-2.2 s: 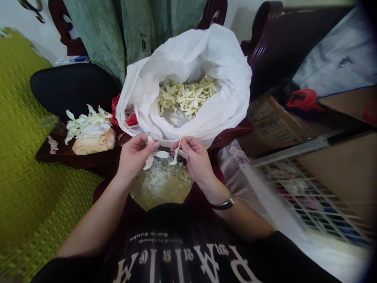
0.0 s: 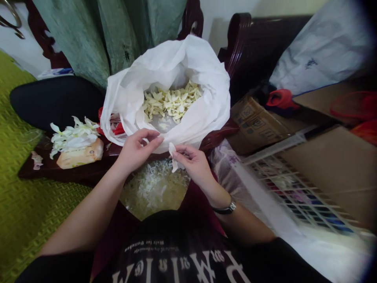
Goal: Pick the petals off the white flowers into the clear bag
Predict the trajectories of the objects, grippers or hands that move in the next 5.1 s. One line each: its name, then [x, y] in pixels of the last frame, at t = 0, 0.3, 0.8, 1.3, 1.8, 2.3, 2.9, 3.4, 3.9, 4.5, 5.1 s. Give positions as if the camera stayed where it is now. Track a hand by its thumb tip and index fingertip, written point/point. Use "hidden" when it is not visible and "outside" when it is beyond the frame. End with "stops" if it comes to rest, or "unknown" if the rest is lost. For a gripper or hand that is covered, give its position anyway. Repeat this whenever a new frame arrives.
small white flower: [174, 156] [173, 165] hidden hidden hidden hidden hidden hidden hidden hidden hidden
cream-white flower with long petals: hidden hidden hidden hidden [156, 95] [165, 125] [162, 127] [163, 130] [158, 138] [152, 136] [152, 150]
left hand: [163, 139]/[160, 136] [156, 117]/[156, 116] unknown
right hand: [172, 153]/[172, 151] [170, 161]/[170, 162] [166, 172]/[164, 165] [171, 169]/[166, 166] [179, 138]/[175, 130] [178, 114]/[164, 120] [169, 118]/[159, 115] [165, 122]/[157, 117] [160, 130]/[150, 127] [155, 135]/[151, 131] [148, 150]/[152, 146]

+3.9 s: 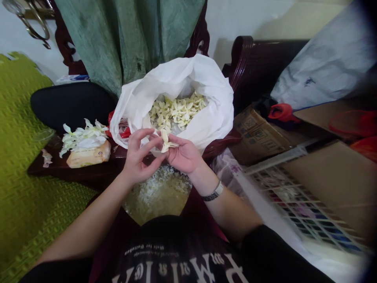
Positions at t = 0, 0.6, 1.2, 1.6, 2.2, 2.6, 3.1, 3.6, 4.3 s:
cream-white flower with long petals: [166, 143] [161, 141] [160, 154] [159, 157] [159, 156] [162, 157] [162, 156] [173, 154] [164, 157]
left hand: [162, 157]/[162, 140] [158, 149]/[155, 151] [159, 150]/[158, 152] [156, 153]/[153, 158] [156, 152]/[150, 158] [155, 153]/[148, 159] [149, 147]/[145, 152] [150, 158]/[145, 162] [152, 155]/[152, 158]
right hand: [168, 135]/[159, 132] [165, 140]/[161, 136] [157, 154]/[160, 150] [156, 158]/[159, 155] [159, 154]/[160, 152] [159, 154]/[161, 152] [161, 153]/[163, 148] [169, 148]/[172, 145] [160, 155]/[162, 151]

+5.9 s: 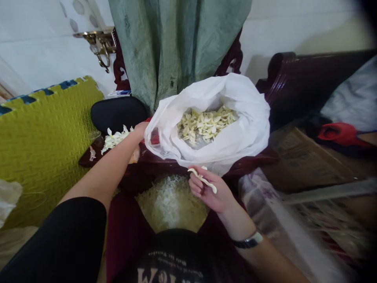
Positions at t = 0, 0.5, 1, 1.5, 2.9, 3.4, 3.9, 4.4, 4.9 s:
cream-white flower with long petals: [202, 178] [203, 174] [191, 184] hidden hidden hidden [183, 166] [185, 163] [186, 161]
left hand: [156, 134]/[153, 133] [145, 122]/[142, 118] [188, 157]/[196, 146] [195, 158]/[195, 134] unknown
right hand: [195, 167]/[189, 169] [196, 162]/[187, 159] [185, 160]/[177, 157] [195, 156]/[185, 144] unknown

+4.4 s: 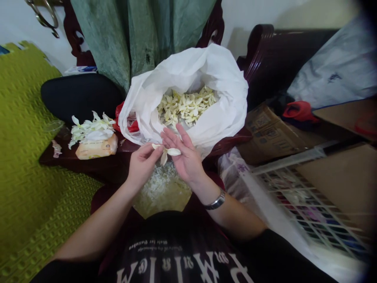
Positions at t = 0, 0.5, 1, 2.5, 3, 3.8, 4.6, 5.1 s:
cream-white flower with long petals: [166, 152] [166, 150] [173, 159] [164, 166] [165, 165] [169, 161] [172, 165] [172, 164]
left hand: [163, 149]/[165, 153] [158, 153]/[160, 151] [128, 120]/[127, 119] [169, 165]/[167, 165] [167, 163]/[161, 169] [155, 152]/[153, 155] [165, 160]/[163, 157] [164, 159]/[162, 164]
right hand: [178, 137]/[176, 125] [166, 151]/[164, 148] [172, 158]/[168, 155] [166, 168]/[162, 166] [167, 165]/[167, 161] [180, 162]/[178, 159] [176, 165]/[174, 163] [178, 166]/[177, 164]

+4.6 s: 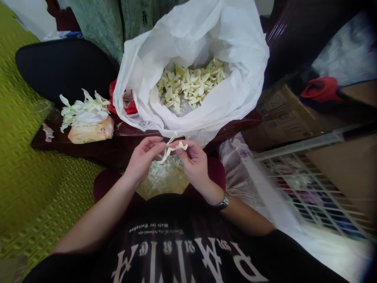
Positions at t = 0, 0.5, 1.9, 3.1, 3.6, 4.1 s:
cream-white flower with long petals: [172, 149] [173, 149] [198, 138] [169, 146] [169, 150] [169, 152]
left hand: [165, 144]/[163, 141] [163, 143]/[162, 149] [164, 141]/[160, 131] [176, 148]/[171, 154] [173, 149]/[171, 153] [174, 151]/[159, 152]
right hand: [177, 149]/[175, 148] [179, 151]/[177, 148] [206, 126]/[203, 131] [171, 148]/[164, 142] [174, 146]/[168, 143] [174, 149]/[169, 147]

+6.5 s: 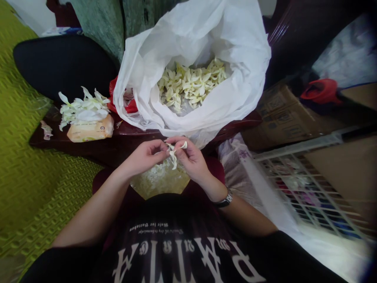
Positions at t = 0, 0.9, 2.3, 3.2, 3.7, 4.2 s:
cream-white flower with long petals: [174, 153] [184, 145] [173, 146] [179, 141] [186, 145] [224, 126]
left hand: [172, 154]/[167, 156] [166, 155]/[159, 167] [175, 141]/[165, 147] [163, 132]/[156, 138] [181, 157]/[178, 152] [163, 163]/[162, 158]
right hand: [177, 149]/[173, 152] [189, 136]/[194, 133] [177, 140]/[174, 137] [191, 128]/[186, 136] [196, 123]/[192, 131] [229, 108]/[224, 118]

